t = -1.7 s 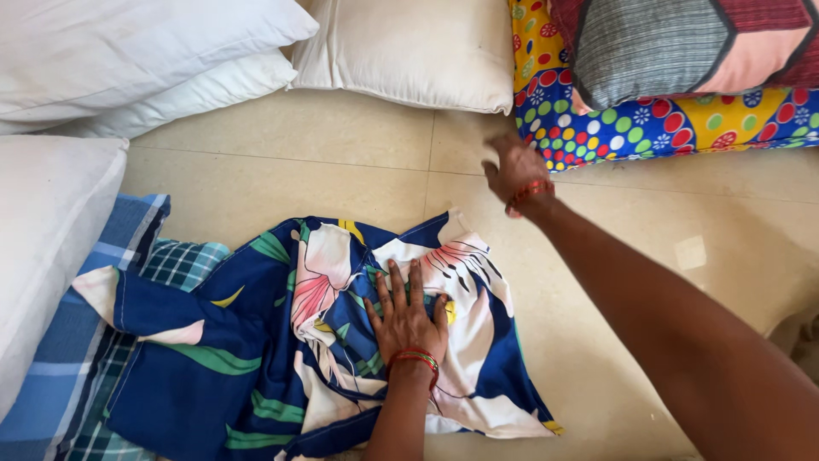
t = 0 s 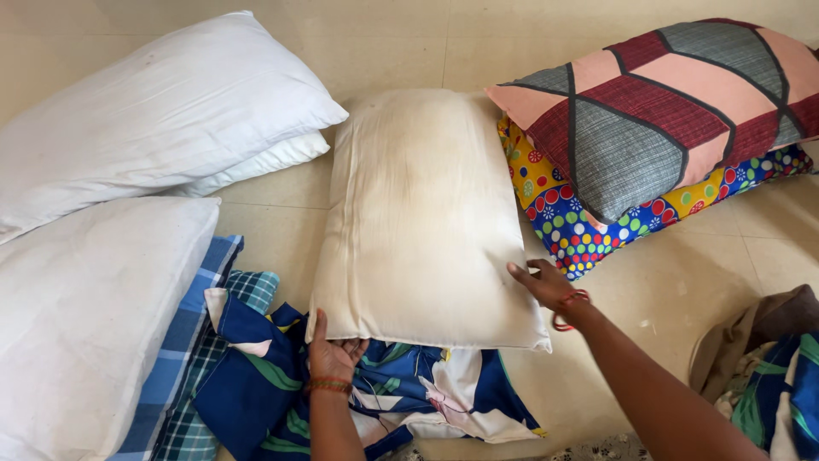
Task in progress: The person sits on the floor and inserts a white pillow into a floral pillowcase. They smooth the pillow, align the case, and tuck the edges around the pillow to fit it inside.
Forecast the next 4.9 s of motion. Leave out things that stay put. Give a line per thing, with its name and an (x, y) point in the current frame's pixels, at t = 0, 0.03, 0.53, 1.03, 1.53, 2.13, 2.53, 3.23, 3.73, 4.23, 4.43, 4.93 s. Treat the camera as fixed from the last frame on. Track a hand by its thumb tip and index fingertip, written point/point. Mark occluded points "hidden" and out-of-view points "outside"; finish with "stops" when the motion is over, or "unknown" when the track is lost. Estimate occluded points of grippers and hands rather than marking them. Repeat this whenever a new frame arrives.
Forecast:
cream-white pillow: (420, 224) (419, 225) (417, 229) (408, 155) (437, 271) (437, 254) (554, 140) (424, 272) (433, 253) (537, 318) (519, 361) (503, 346)
left hand: (328, 320)/(341, 318) (328, 314)/(342, 315) (305, 289)/(301, 277) (202, 278)/(178, 268) (371, 378)/(357, 369) (412, 358)/(384, 331) (397, 344)/(369, 325) (395, 357)/(374, 343) (425, 350)/(417, 335) (332, 370)/(363, 359) (352, 370)/(375, 367) (386, 353)/(397, 364)
right hand: (511, 267)/(534, 266) (507, 261)/(533, 263) (516, 220)/(533, 199) (642, 115)/(663, 79) (516, 316)/(544, 295) (469, 327)/(456, 274) (776, 83)/(801, 74) (524, 357)/(570, 315) (482, 356)/(468, 311) (781, 411)/(739, 336) (761, 454)/(735, 371) (429, 308)/(462, 232)

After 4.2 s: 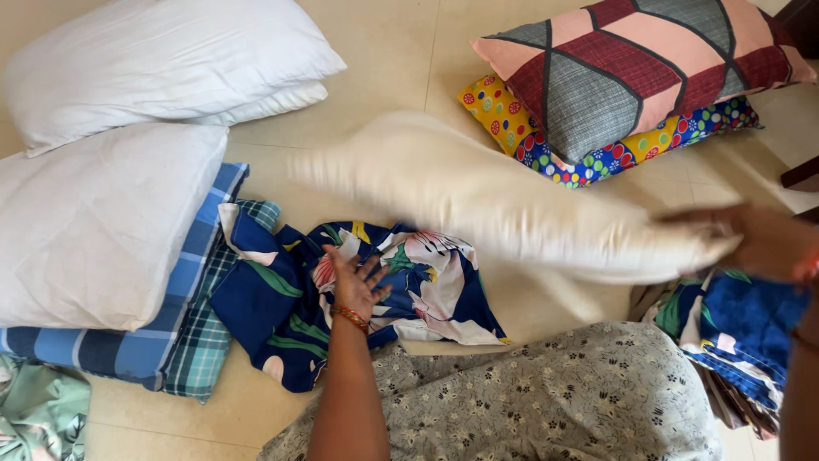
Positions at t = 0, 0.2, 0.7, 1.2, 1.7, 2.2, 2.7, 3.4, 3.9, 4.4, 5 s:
cream-white pillow: (499, 205) (486, 257) (474, 248) (474, 239) (475, 195) (460, 270) (474, 275) (466, 272) (468, 274) (462, 254) (460, 265)
blue and yellow polka-dot pillow: (612, 156) (612, 156) (612, 156) (612, 156) (612, 156) (612, 156) (612, 156) (597, 102) (534, 120) stops
maroon, pink and grey geometric pillow: (637, 67) (637, 67) (637, 67) (637, 67) (637, 67) (637, 67) (637, 67) (613, 47) (534, 70) stops
left hand: (328, 248)/(354, 253) (345, 250)/(365, 260) (374, 246)/(383, 263) (380, 247)/(385, 263) (376, 195)/(376, 197) (378, 331)/(366, 354) (449, 243)/(418, 213) (442, 244)/(411, 219) (460, 252)/(418, 217) (469, 259)/(417, 220) (481, 273)/(434, 231)
right hand: (669, 261)/(651, 213) (654, 296)/(649, 247) (410, 178)/(438, 111) (421, 290)/(424, 233) (515, 215)/(492, 189) (485, 355)/(460, 327) (485, 246)/(502, 207) (503, 113)/(522, 95) (470, 229)/(484, 198) (573, 183)/(588, 171) (478, 195)/(503, 168)

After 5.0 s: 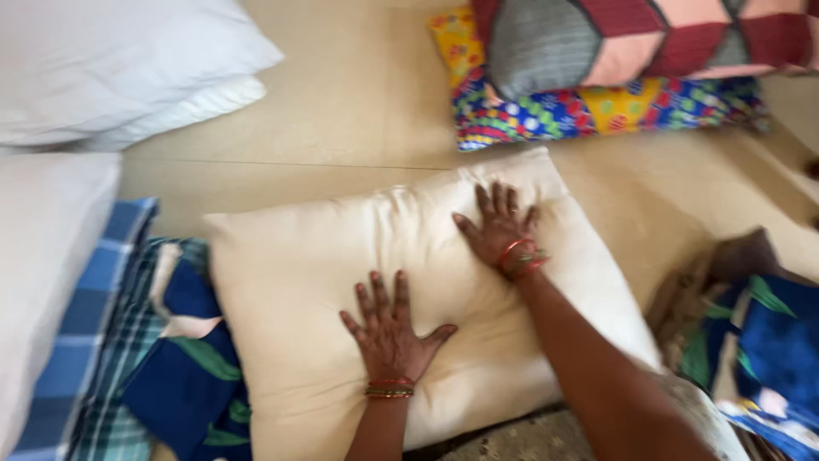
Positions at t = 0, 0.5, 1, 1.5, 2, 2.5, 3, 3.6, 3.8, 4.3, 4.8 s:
cream-white pillow: (429, 314) (424, 311) (436, 315) (444, 321) (442, 321) (442, 320) stops
left hand: (454, 325)/(395, 270) (455, 330)/(397, 271) (451, 266)/(410, 230) (408, 261)/(367, 231) (291, 251)/(230, 234) (232, 234)/(231, 242) (126, 392)/(111, 407) (378, 275)/(358, 226) (265, 263)/(240, 237) (322, 250)/(303, 216) (391, 309)/(355, 249)
right hand: (451, 221)/(483, 182) (462, 211)/(498, 173) (422, 274)/(428, 227) stops

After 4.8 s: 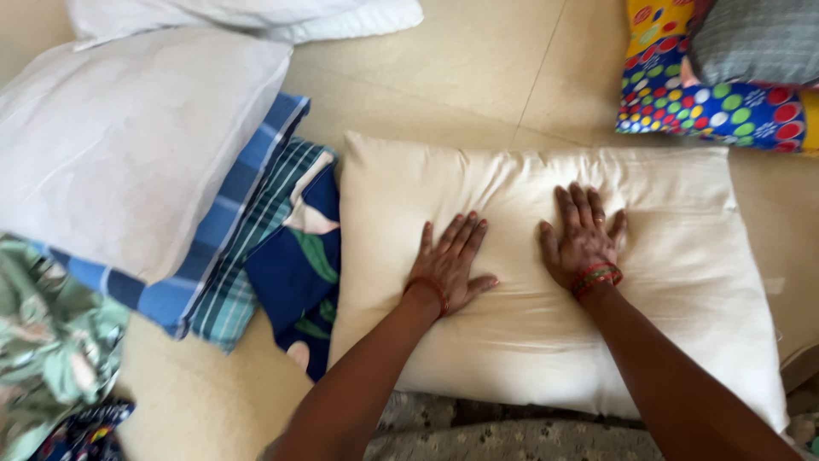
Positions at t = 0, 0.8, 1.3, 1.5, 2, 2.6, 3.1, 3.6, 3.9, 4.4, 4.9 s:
cream-white pillow: (548, 279) (531, 273) (520, 277) (527, 280) (522, 244) (531, 244) (533, 251) (575, 255) (730, 287) (647, 266) (647, 273)
left hand: (505, 259)/(487, 190) (496, 277)/(478, 214) (505, 269)/(482, 210) (497, 267)/(461, 218) (533, 302)/(508, 253) (472, 325)/(413, 270) (390, 302)/(323, 298) (288, 270)/(288, 245) (300, 292)/(292, 246) (428, 259)/(429, 250) (448, 284)/(417, 297)
right hand: (539, 233)/(556, 197) (495, 276)/(500, 232) (652, 272)/(720, 244) (705, 285)/(753, 294) (674, 255)/(746, 226) (574, 314)/(618, 260) (548, 370)/(575, 296) (655, 296)/(637, 256) outside (580, 299)/(632, 246) (531, 370)/(566, 293)

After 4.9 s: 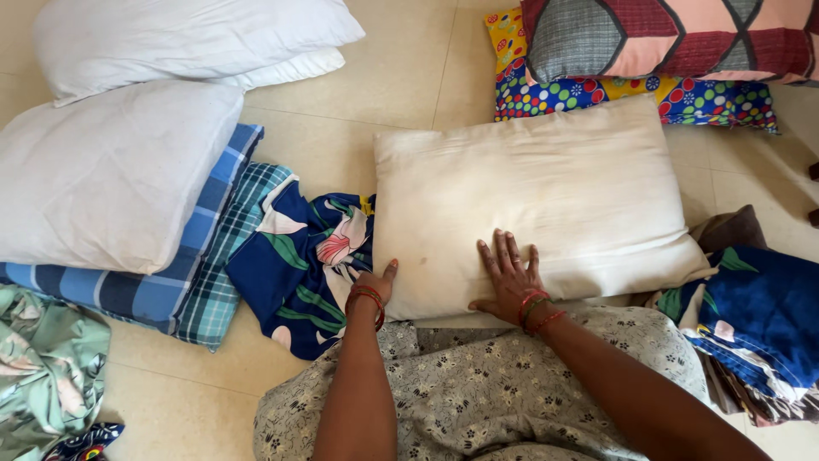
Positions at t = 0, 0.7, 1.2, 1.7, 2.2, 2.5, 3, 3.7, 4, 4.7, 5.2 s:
right hand: (468, 301)/(480, 236) (519, 283)/(474, 247) (520, 283)/(472, 249) (505, 278)/(474, 249) (503, 278)/(473, 249) stops

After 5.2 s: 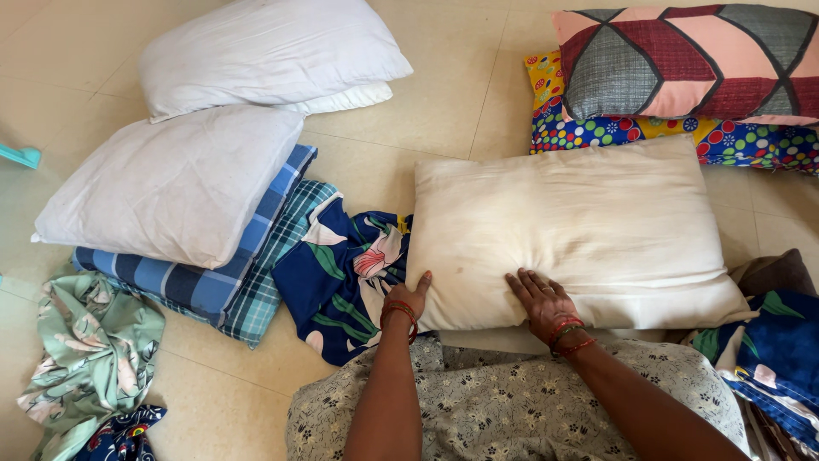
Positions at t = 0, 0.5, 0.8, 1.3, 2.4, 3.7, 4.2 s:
cream-white pillow: (572, 237) (567, 233) (567, 230) (564, 232) (636, 279) (669, 246) (645, 255)
navy floral pillowcase: (343, 275) (343, 275) (343, 275) (343, 275) (343, 275) (398, 269) (387, 270)
left hand: (431, 272)/(414, 297) (444, 281)/(409, 294) (431, 272)/(408, 282) (426, 259)/(407, 262) (464, 295)/(440, 284) (465, 283)/(443, 259) (454, 302)/(443, 300)
right hand: (537, 311)/(509, 275) (535, 311)/(509, 271) (553, 310)/(513, 266) (594, 285)/(564, 251) (497, 236)/(516, 183) (552, 221)/(548, 193) (517, 256)/(505, 229)

